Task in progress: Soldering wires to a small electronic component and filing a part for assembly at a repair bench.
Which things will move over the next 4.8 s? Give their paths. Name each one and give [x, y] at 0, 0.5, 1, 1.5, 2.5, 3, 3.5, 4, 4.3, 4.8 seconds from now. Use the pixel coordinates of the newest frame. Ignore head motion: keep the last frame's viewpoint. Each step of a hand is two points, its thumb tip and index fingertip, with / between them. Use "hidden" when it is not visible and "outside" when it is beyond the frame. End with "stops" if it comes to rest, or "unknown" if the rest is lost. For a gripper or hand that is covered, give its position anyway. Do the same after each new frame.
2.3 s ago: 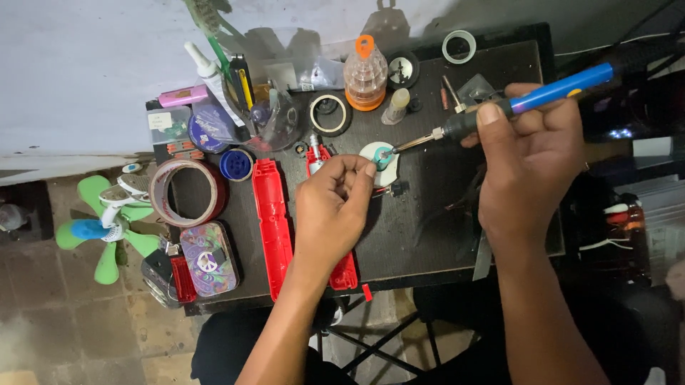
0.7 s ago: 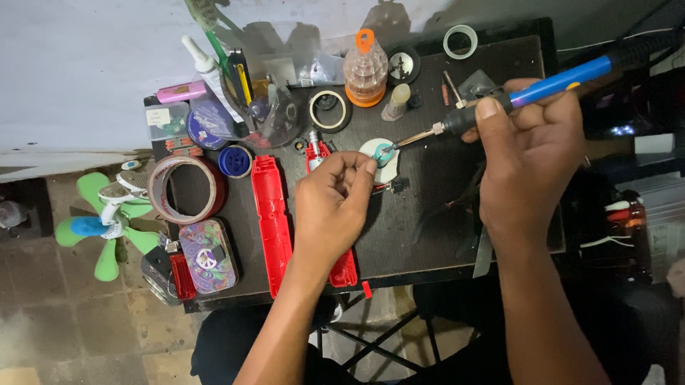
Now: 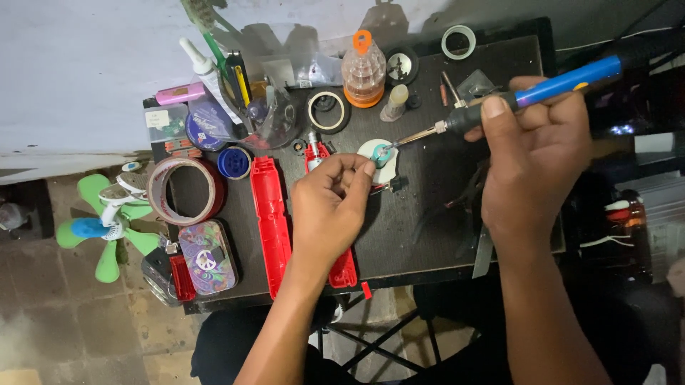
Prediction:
blue soldering iron: [513, 101] [509, 103] [507, 102] [505, 104] [503, 110] [501, 112] [499, 116] [496, 120] [497, 119] [561, 102]
small black component with wires: [392, 185] [391, 186] [392, 185] [391, 185] [391, 186] [391, 184] [391, 184] [391, 183] [391, 184] [399, 198]
left hand: [370, 166]/[372, 174] [369, 167]/[372, 174] [369, 167]/[372, 173] [370, 166]/[371, 174] [369, 166]/[371, 174] [367, 171]/[368, 175] [366, 170]/[367, 175] [367, 169]/[368, 175] [367, 169]/[368, 175] [382, 185]/[381, 192]
right hand: [492, 102]/[514, 88] [490, 104]/[512, 88] [485, 105]/[509, 90] [482, 104]/[509, 90] [481, 114]/[507, 94] [479, 116]/[508, 98] [474, 119]/[503, 102] [471, 123]/[501, 104] [477, 121]/[506, 103] [530, 105]/[566, 86]

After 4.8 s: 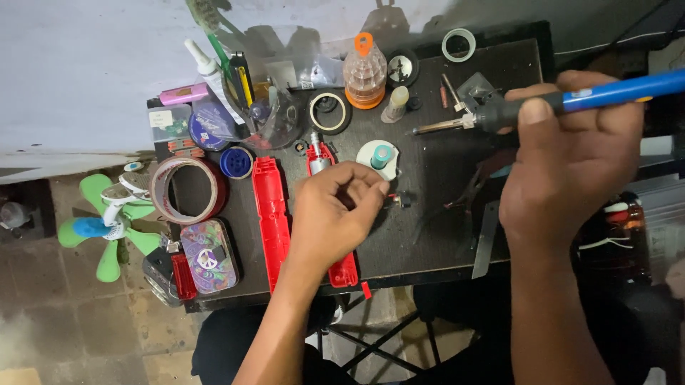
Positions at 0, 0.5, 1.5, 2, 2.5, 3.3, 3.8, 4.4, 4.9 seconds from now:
blue soldering iron: [559, 104] [569, 101] [528, 104] [509, 106] stops
small black component with wires: [399, 198] [398, 195] [385, 181] stops
left hand: [382, 185]/[382, 191] [379, 187]/[379, 190] [366, 170]/[368, 174] stops
right hand: [528, 107]/[564, 87] [540, 107]/[572, 83] [504, 107]/[530, 86] [486, 111]/[512, 90] [480, 110]/[505, 92] [484, 106]/[504, 88] stops

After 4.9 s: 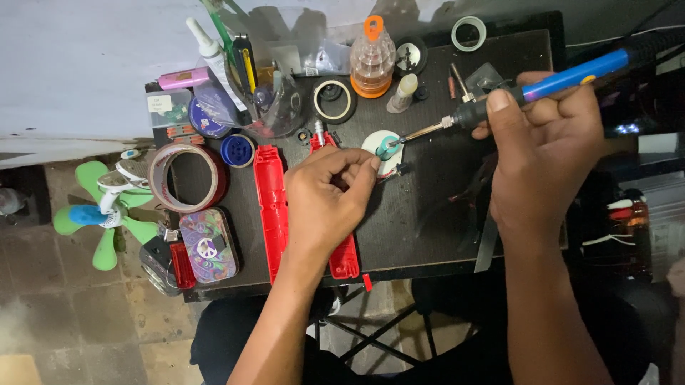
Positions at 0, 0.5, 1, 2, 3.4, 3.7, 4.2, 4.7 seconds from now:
blue soldering iron: [519, 95] [520, 94] [519, 95] [522, 94] [522, 96] [535, 93] [576, 87] [582, 87]
small black component with wires: [396, 170] [395, 170] [395, 171] [396, 171] [396, 171] [395, 171] [400, 178] [399, 203]
left hand: [371, 163]/[377, 167] [372, 161]/[376, 167] [373, 160]/[377, 164] [373, 159]/[378, 162] [374, 159]/[380, 162] [374, 158]/[379, 161] [382, 167]/[386, 164] [381, 159]/[377, 154]
right hand: [500, 95]/[523, 82] [499, 95]/[522, 82] [497, 95]/[522, 83] [500, 92]/[523, 80] [500, 94]/[525, 83] [514, 91]/[534, 80] [551, 84]/[574, 69] [559, 84]/[582, 71]

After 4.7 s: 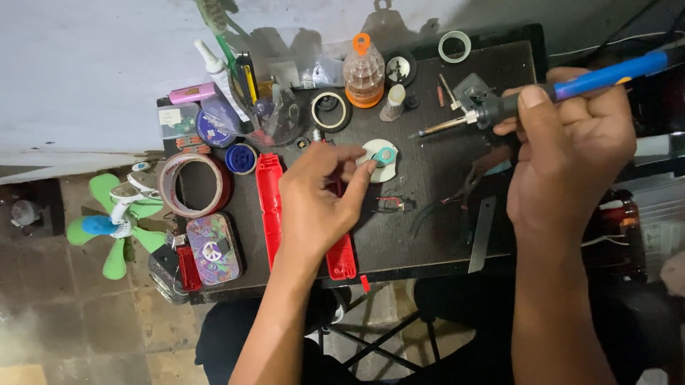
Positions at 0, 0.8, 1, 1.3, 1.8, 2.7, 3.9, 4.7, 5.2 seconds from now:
blue soldering iron: [550, 93] [575, 101] [587, 104] [609, 106] [592, 108] [524, 144] [520, 147] [520, 161] [520, 161]
white tape roll: [378, 161] [380, 167] [379, 169] [379, 170] [375, 170] [379, 177] [379, 173] [379, 175] [377, 169]
long metal cutter blade: [482, 234] [482, 234] [482, 234] [482, 234] [482, 234] [482, 234] [482, 234] [483, 237] [497, 234]
left hand: [371, 162]/[367, 158] [383, 161]/[386, 154] [377, 160]/[378, 160] [380, 163]/[376, 166] [391, 177]/[378, 141] [396, 179]/[383, 160] [393, 178]/[384, 153] [393, 181]/[385, 153] [386, 196]/[374, 127]
right hand: [529, 91]/[550, 79] [553, 97]/[572, 81] [563, 97]/[582, 82] [581, 97]/[602, 81] [577, 96]/[588, 91] [538, 145]/[531, 136] [548, 153]/[517, 152] [479, 240]/[508, 233] [492, 236]/[510, 225]

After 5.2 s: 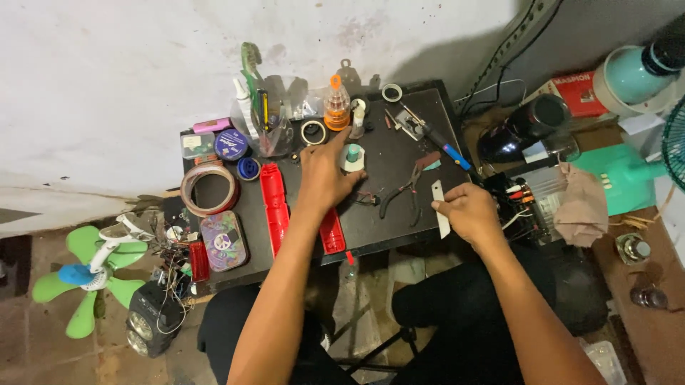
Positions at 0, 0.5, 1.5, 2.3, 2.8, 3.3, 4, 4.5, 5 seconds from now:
teal cylindrical battery: [352, 153] [356, 154] [336, 144] [300, 159] [296, 158] [315, 166] [362, 207] [353, 198] [349, 200]
white tape roll: [352, 159] [354, 154] [389, 142] [360, 181] stops
long metal cutter blade: [441, 209] [419, 183] [407, 148] [365, 184] [361, 176] [376, 166] [412, 194] [399, 174] [394, 177]
left hand: [360, 177]/[348, 129] [368, 171]/[355, 121] [346, 155]/[340, 136] [293, 158]/[299, 141] [290, 153]/[297, 143] [313, 165]/[311, 142] [367, 212]/[375, 202] [356, 202]/[363, 203] [356, 203]/[359, 207]
right hand: [436, 205]/[448, 200] [413, 160]/[411, 158] [405, 137]/[406, 139] [361, 185]/[359, 183] [361, 173]/[359, 172] [373, 167]/[370, 159] [405, 174]/[405, 174] [381, 178]/[378, 179] [372, 182]/[373, 182]

